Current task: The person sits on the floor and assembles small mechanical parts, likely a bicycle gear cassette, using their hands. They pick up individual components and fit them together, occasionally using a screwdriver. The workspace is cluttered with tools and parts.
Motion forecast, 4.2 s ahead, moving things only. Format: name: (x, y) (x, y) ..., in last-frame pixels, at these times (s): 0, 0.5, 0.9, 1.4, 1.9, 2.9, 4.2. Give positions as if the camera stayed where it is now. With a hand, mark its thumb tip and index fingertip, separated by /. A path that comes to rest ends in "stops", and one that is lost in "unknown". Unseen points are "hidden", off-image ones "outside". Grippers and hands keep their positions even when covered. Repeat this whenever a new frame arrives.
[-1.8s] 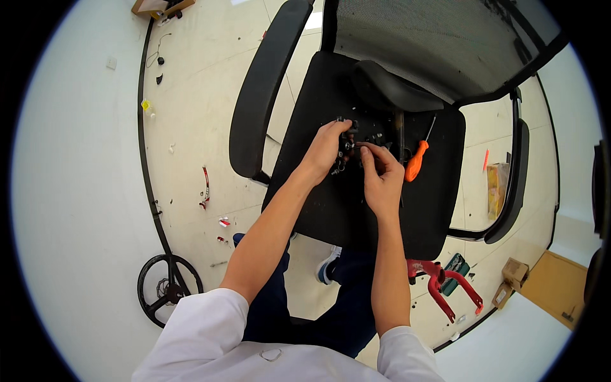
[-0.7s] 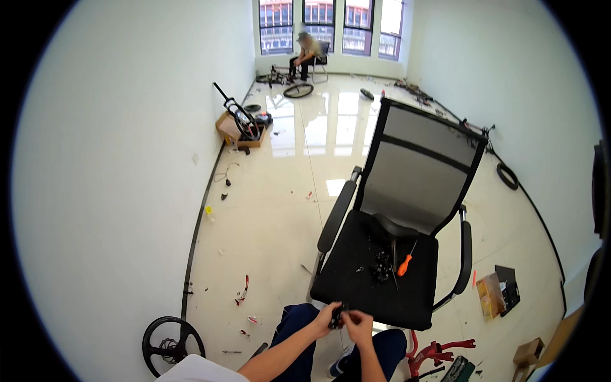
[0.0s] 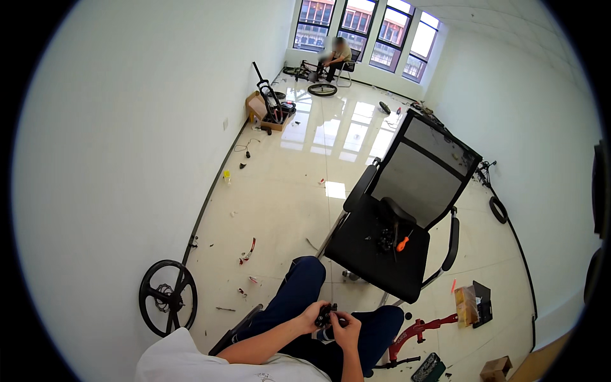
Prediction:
small black bicycle mechanism: (325, 315) (332, 314) (331, 313) (341, 316) (320, 333) (298, 319) (258, 322)
metal hex key: (338, 317) (345, 317) (345, 321) (342, 330) (339, 340) (310, 359) (239, 361)
left hand: (327, 301)/(333, 309) (339, 306)/(339, 307) (340, 308)/(339, 307) (350, 318)/(343, 315) (334, 334)/(330, 334) (296, 294)/(299, 315) (261, 301)/(261, 317)
right hand: (332, 313)/(332, 313) (341, 314)/(341, 311) (342, 320)/(343, 316) (349, 326)/(344, 333) (335, 340)/(333, 340) (296, 359)/(314, 340) (240, 367)/(250, 356)

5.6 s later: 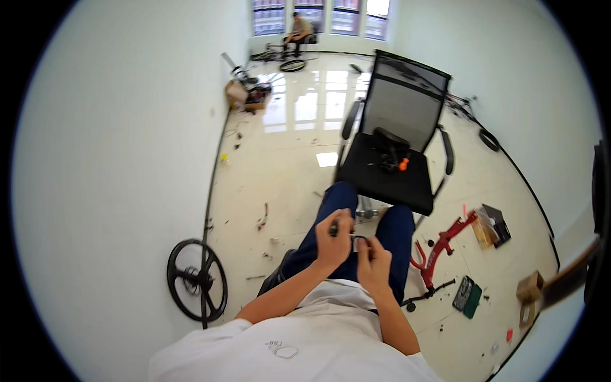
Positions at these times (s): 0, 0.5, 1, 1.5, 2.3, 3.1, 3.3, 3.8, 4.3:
small black bicycle mechanism: (336, 228) (350, 233) (288, 235) (286, 224) (336, 237) (334, 237) (339, 240) (339, 244) (352, 261)
metal hex key: (365, 243) (372, 250) (311, 243) (329, 249) (358, 256) (356, 259) (361, 262) (356, 291) (355, 295)
left hand: (343, 212)/(347, 227) (369, 223)/(359, 236) (304, 216)/(306, 235) (298, 215)/(302, 218) (354, 225)/(345, 237) (354, 226)/(347, 241) (359, 231)/(350, 243) (360, 236)/(349, 243) (371, 260)/(355, 251)
right hand: (358, 240)/(359, 247) (366, 244)/(364, 253) (311, 247)/(311, 248) (304, 249)/(303, 234) (360, 250)/(360, 267) (347, 260)/(352, 263) (352, 260)/(352, 265) (354, 258)/(350, 271) (357, 262)/(362, 276)

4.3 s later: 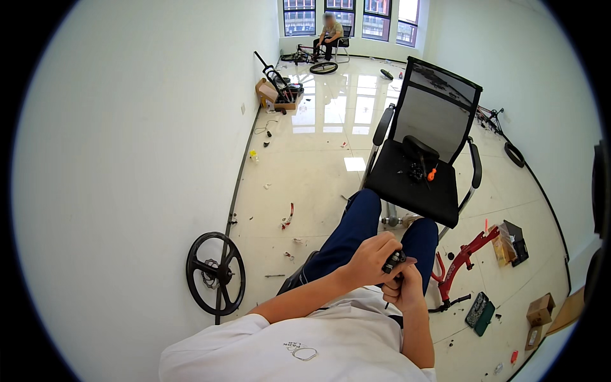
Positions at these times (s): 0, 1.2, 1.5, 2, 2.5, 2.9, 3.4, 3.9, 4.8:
small black bicycle mechanism: (393, 261) (397, 242) (389, 213) (402, 176) hidden hidden hidden hidden hidden
metal hex key: (391, 294) (399, 274) hidden hidden hidden hidden hidden hidden hidden
left hand: (410, 261)/(397, 251) (410, 241)/(403, 241) (398, 211)/(389, 214) (405, 181)/(400, 171) (467, 139)/(461, 153) (482, 139)/(472, 151) (496, 141)/(482, 148) (486, 136)/(481, 141) (462, 136)/(456, 134)
right hand: (395, 263)/(399, 277) (409, 249)/(405, 261) (429, 228)/(427, 240) (431, 202)/(438, 200) (481, 180)/(471, 188) (495, 150)/(486, 155) (493, 160)/(487, 169) (481, 175)/(472, 178) (473, 160)/(471, 167)

